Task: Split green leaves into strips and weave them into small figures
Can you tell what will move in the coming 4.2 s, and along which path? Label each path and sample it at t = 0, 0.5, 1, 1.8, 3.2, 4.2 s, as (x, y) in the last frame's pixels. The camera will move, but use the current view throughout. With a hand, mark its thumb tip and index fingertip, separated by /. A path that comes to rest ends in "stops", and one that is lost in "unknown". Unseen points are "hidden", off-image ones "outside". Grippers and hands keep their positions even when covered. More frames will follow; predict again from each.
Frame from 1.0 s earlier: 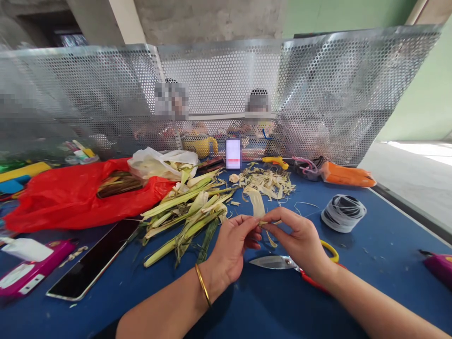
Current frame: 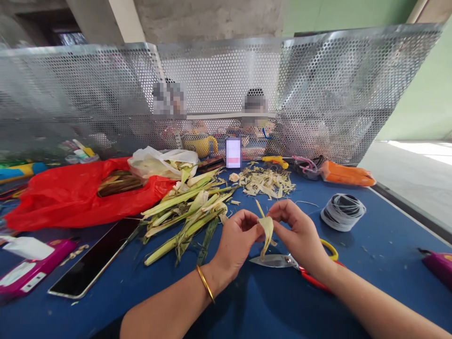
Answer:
pale husk strip: (267, 229) (254, 216) (257, 213) (265, 211) (257, 210) (259, 221)
left hand: (272, 222)/(261, 224) (265, 216)/(258, 223) (263, 217)/(261, 219) (268, 219)/(263, 222) (263, 216)/(257, 224) (268, 219)/(263, 226)
right hand: (268, 219)/(272, 215) (269, 222)/(266, 224) (269, 220)/(263, 225) (267, 219)/(269, 223) (264, 222)/(263, 224) (266, 220)/(269, 218)

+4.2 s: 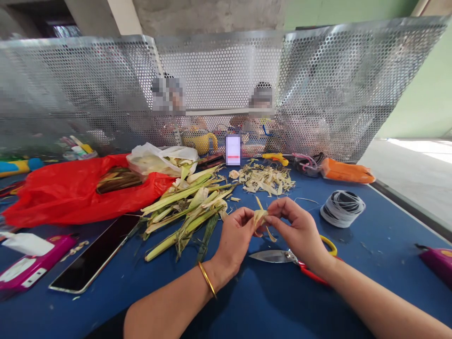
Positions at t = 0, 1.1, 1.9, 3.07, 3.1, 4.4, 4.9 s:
pale husk strip: (259, 218) (257, 213) (257, 212) (260, 214) (261, 214) (267, 218) (249, 201)
left hand: (268, 215)/(263, 222) (266, 214)/(262, 220) (262, 214)/(260, 218) (264, 217)/(263, 219) (264, 217)/(263, 218) (265, 214)/(263, 218) (251, 201)/(249, 206)
right hand: (267, 216)/(270, 214) (267, 217)/(267, 221) (266, 219)/(264, 221) (268, 216)/(266, 219) (267, 216)/(266, 220) (262, 217)/(268, 225) (331, 264)/(297, 241)

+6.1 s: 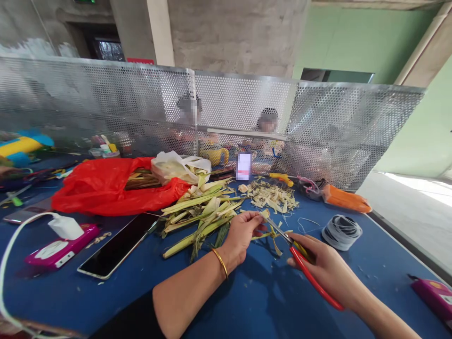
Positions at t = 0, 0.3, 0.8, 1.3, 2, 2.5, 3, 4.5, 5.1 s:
pale husk strip: (264, 215) (264, 214) (251, 209) (248, 209) (255, 213) (262, 221) (266, 224) (276, 229) (271, 227)
red and yellow scissors: (293, 245) (291, 245) (292, 239) (297, 274) stops
short piece of grey string: (306, 219) (306, 219) (306, 219) (306, 219) (306, 219) (306, 219) (302, 221) (297, 213) hidden
left hand: (266, 216)/(263, 219) (266, 216)/(263, 218) (254, 207)/(252, 211) (250, 206)/(249, 209) (258, 211)/(256, 215) (265, 219)/(263, 221) (268, 221)/(266, 224) (280, 227)/(276, 231) (271, 223)/(271, 226)
right hand: (288, 257)/(282, 235) (285, 255)/(280, 238) (287, 253)/(283, 232) (307, 282)/(295, 268) (283, 233)/(282, 237) (318, 229)/(310, 230) (305, 226)/(305, 233) (304, 206)/(305, 199) (302, 191)/(304, 189)

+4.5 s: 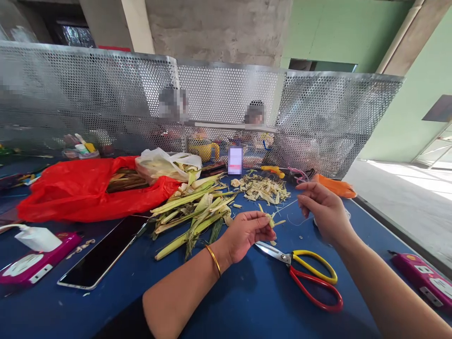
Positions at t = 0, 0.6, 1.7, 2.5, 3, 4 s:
pale husk strip: (270, 221) (265, 219) (269, 223) (277, 235) (282, 251) (272, 240)
left hand: (273, 218)/(270, 223) (265, 215)/(265, 218) (270, 221)/(269, 223) (282, 233)/(280, 237) (284, 251)/(285, 254) (272, 238)/(271, 241)
right hand: (296, 196)/(297, 190) (294, 182)/(295, 179) (290, 221)/(292, 224) (306, 249)/(304, 256) (281, 288)/(281, 299) (330, 217)/(321, 201)

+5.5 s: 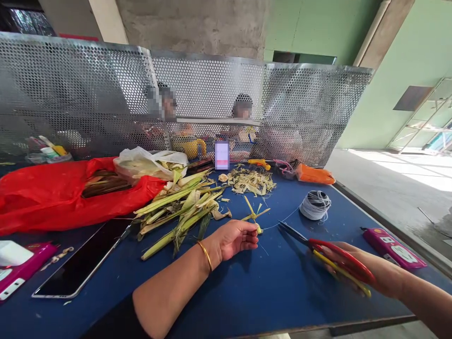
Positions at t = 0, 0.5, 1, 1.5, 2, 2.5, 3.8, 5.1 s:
pale husk strip: (258, 229) (259, 229) (264, 229) (264, 228) (269, 213) (254, 205) (249, 205) (247, 211)
red and yellow scissors: (311, 244) (306, 238) (304, 233) stops
cut length of grey string: hidden (267, 235) (266, 244) (264, 246) (262, 248) stops
left hand: (258, 228)/(258, 232) (260, 228)/(258, 232) (268, 227)/(264, 229) (267, 228)/(264, 230) (269, 246)/(272, 247) (247, 214)/(243, 221) (244, 199)/(246, 206) (249, 204)/(253, 205)
right hand: (322, 249)/(315, 253) (305, 242)/(306, 251) (285, 235)/(283, 231) (262, 231)/(266, 236) (268, 217)/(275, 220) (251, 206)/(258, 209) (257, 207)/(256, 211) (251, 208)/(250, 213)

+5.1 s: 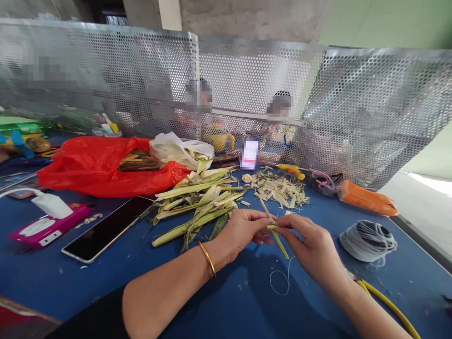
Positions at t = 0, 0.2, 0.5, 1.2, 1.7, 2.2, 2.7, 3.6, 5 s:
pale husk strip: (271, 227) (271, 228) (273, 227) (277, 230) (273, 222) (277, 241) (281, 241) (278, 226) (274, 233)
left hand: (275, 220)/(279, 221) (275, 222)/(281, 223) (275, 223)/(283, 227) (277, 231)/(282, 234) (274, 219)/(272, 226) (283, 239)/(279, 248) (278, 233)/(276, 243) (286, 231)/(277, 224) (285, 234)/(277, 230)
right hand: (278, 226)/(275, 231) (277, 226)/(275, 231) (278, 227)/(278, 230) (280, 229)/(281, 236) (284, 231)/(273, 229) (276, 232)/(279, 239) (280, 227)/(285, 220) (280, 220)/(286, 219) (279, 231)/(277, 237)

